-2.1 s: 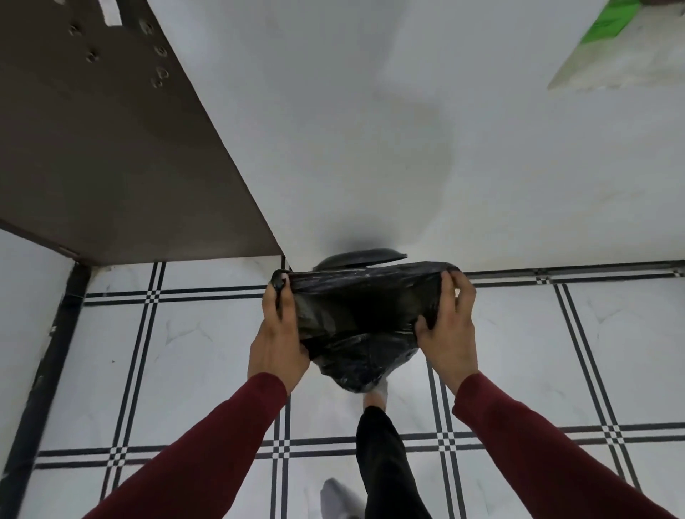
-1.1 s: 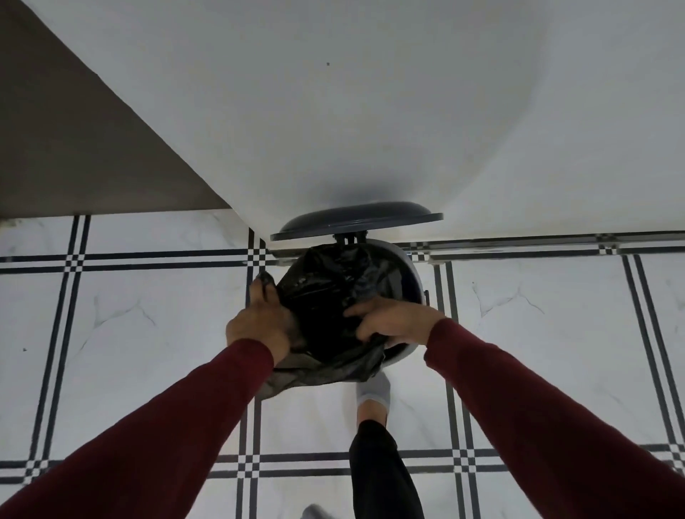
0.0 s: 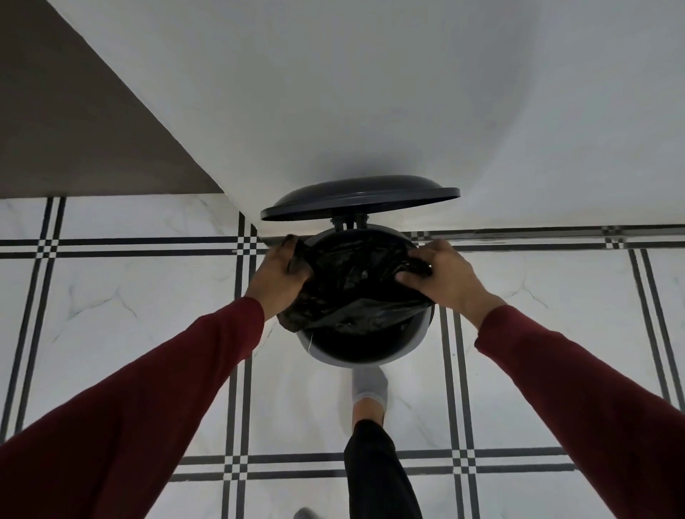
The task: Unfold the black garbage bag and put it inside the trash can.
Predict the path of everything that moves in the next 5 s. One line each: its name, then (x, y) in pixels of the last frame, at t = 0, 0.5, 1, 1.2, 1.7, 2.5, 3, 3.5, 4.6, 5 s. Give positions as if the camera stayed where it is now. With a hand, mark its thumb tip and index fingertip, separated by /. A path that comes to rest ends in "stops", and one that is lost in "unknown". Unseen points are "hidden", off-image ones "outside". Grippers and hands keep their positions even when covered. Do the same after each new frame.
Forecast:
left hand: (312, 267)/(304, 238) (305, 278)/(295, 232) (294, 302)/(291, 302) (293, 320)/(293, 323) (307, 364)/(313, 342) (311, 346)/(314, 337) (296, 337)/(311, 331) (306, 330)/(317, 328) (287, 319)/(304, 318) (283, 268)/(276, 270)
right hand: (400, 279)/(411, 252) (430, 265)/(414, 246) (433, 307)/(434, 293) (435, 329)/(429, 307) (427, 337)/(428, 329) (428, 343)/(422, 330) (429, 337)/(421, 327) (431, 324)/(412, 319) (428, 308)/(411, 311) (414, 252)/(425, 244)

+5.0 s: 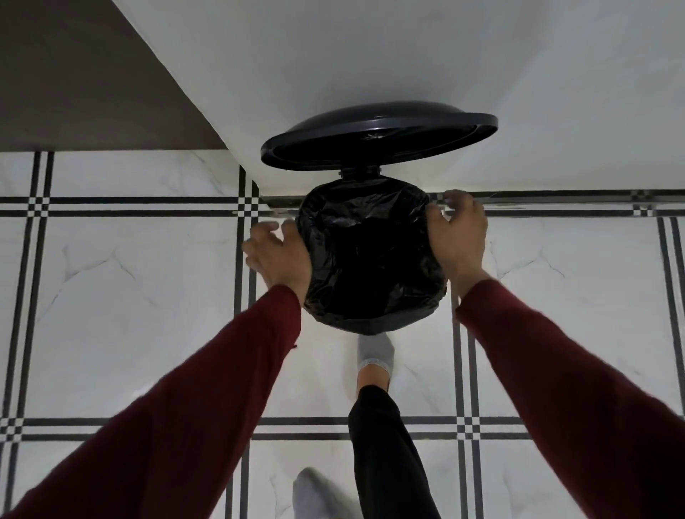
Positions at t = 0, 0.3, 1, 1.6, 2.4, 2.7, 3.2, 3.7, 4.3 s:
black garbage bag: (371, 255) (370, 255) (376, 248) (381, 245) (367, 254) stops
left hand: (286, 222)/(279, 226) (299, 218)/(309, 231) (310, 230)/(293, 225) (308, 230)/(296, 222) (312, 192)/(313, 197) (306, 193)/(313, 209) (303, 193)/(312, 211) (302, 188)/(309, 209) (286, 186)/(289, 213)
right hand: (432, 207)/(444, 200) (422, 195)/(415, 209) (353, 272)/(356, 264) (351, 274)/(356, 268) (403, 181)/(399, 190) (397, 171)/(399, 189) (404, 171)/(405, 197) (409, 168)/(415, 197) (420, 184)/(419, 202)

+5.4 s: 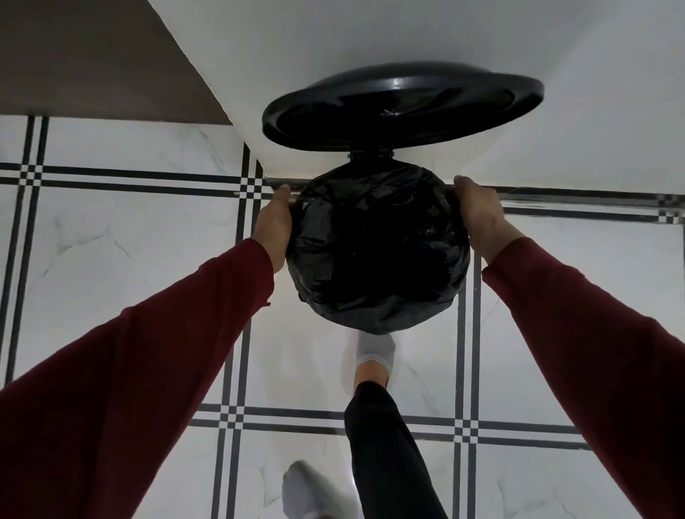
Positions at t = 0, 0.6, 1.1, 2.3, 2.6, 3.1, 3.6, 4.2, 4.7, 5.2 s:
left hand: (288, 191)/(308, 207) (295, 275)/(327, 273) (300, 268)/(318, 273) (309, 285)/(330, 287) (310, 288)/(337, 287) (327, 299)/(330, 298) (306, 278)/(323, 281) (306, 277)/(316, 271) (305, 261)/(315, 265) (277, 252)/(310, 258)
right hand: (455, 183)/(446, 202) (464, 254)/(457, 263) (466, 256)/(447, 260) (447, 294)/(433, 285) (452, 293)/(434, 283) (422, 331)/(425, 295) (446, 292)/(427, 290) (442, 301)/(435, 284) (456, 265)/(435, 268) (471, 253)/(447, 263)

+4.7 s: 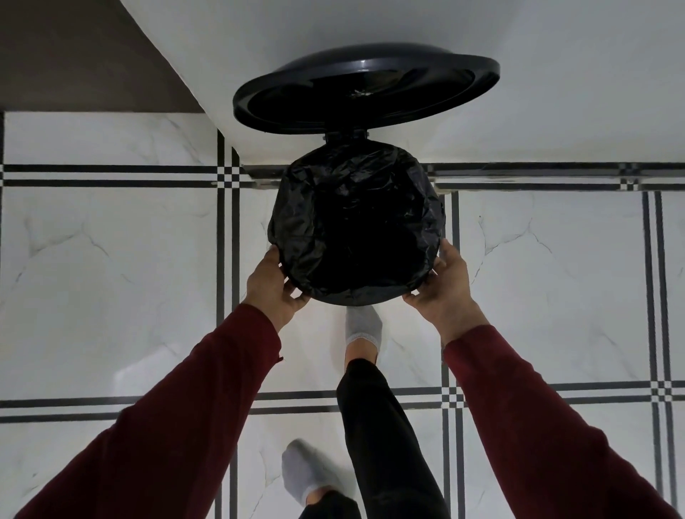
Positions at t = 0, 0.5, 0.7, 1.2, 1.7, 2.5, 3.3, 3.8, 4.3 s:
left hand: (287, 244)/(298, 247) (259, 237)/(292, 241) (284, 237)/(294, 237) (256, 191)/(261, 211) (273, 190)/(288, 208) (269, 245)/(293, 243) (271, 250)/(296, 258) (279, 258)/(305, 263) (271, 264)/(303, 261)
right hand: (433, 239)/(413, 243) (446, 226)/(423, 237) (445, 225)/(422, 231) (439, 185)/(429, 198) (419, 173)/(409, 181) (444, 217)/(423, 225) (439, 236)/(424, 244) (439, 251)/(411, 256) (437, 262)/(407, 261)

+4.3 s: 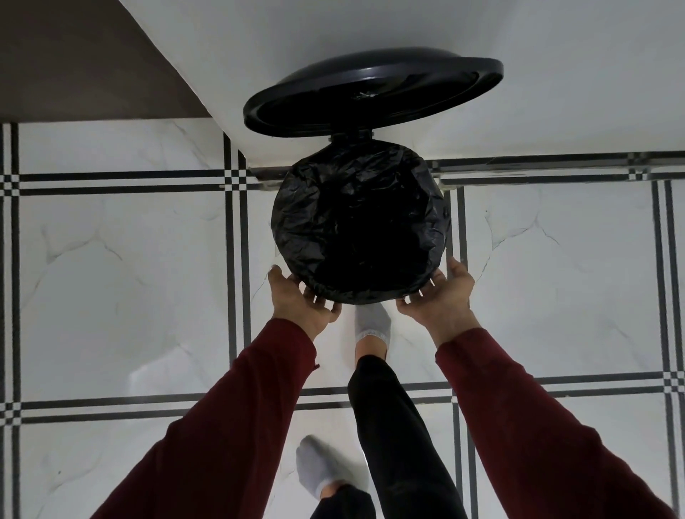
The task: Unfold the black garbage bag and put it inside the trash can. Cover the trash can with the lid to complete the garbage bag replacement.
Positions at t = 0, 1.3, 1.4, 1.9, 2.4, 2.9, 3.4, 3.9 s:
dark round trash can lid: (371, 92) (371, 92) (371, 92) (371, 92) (371, 92) (371, 92) (381, 83) (365, 221)
left hand: (282, 265)/(312, 261) (292, 182)/(302, 190) (288, 184)/(292, 192) (276, 170)/(286, 187) (274, 164)/(276, 183) (257, 167)/(259, 177) (378, 77)/(361, 46) (373, 272)/(360, 222)
right hand: (445, 259)/(414, 258) (409, 143)/(406, 164) (412, 146)/(407, 166) (407, 154)/(405, 167) (433, 147)/(423, 164) (457, 135)/(443, 147) (407, 66)/(398, 58) (393, 260)/(399, 211)

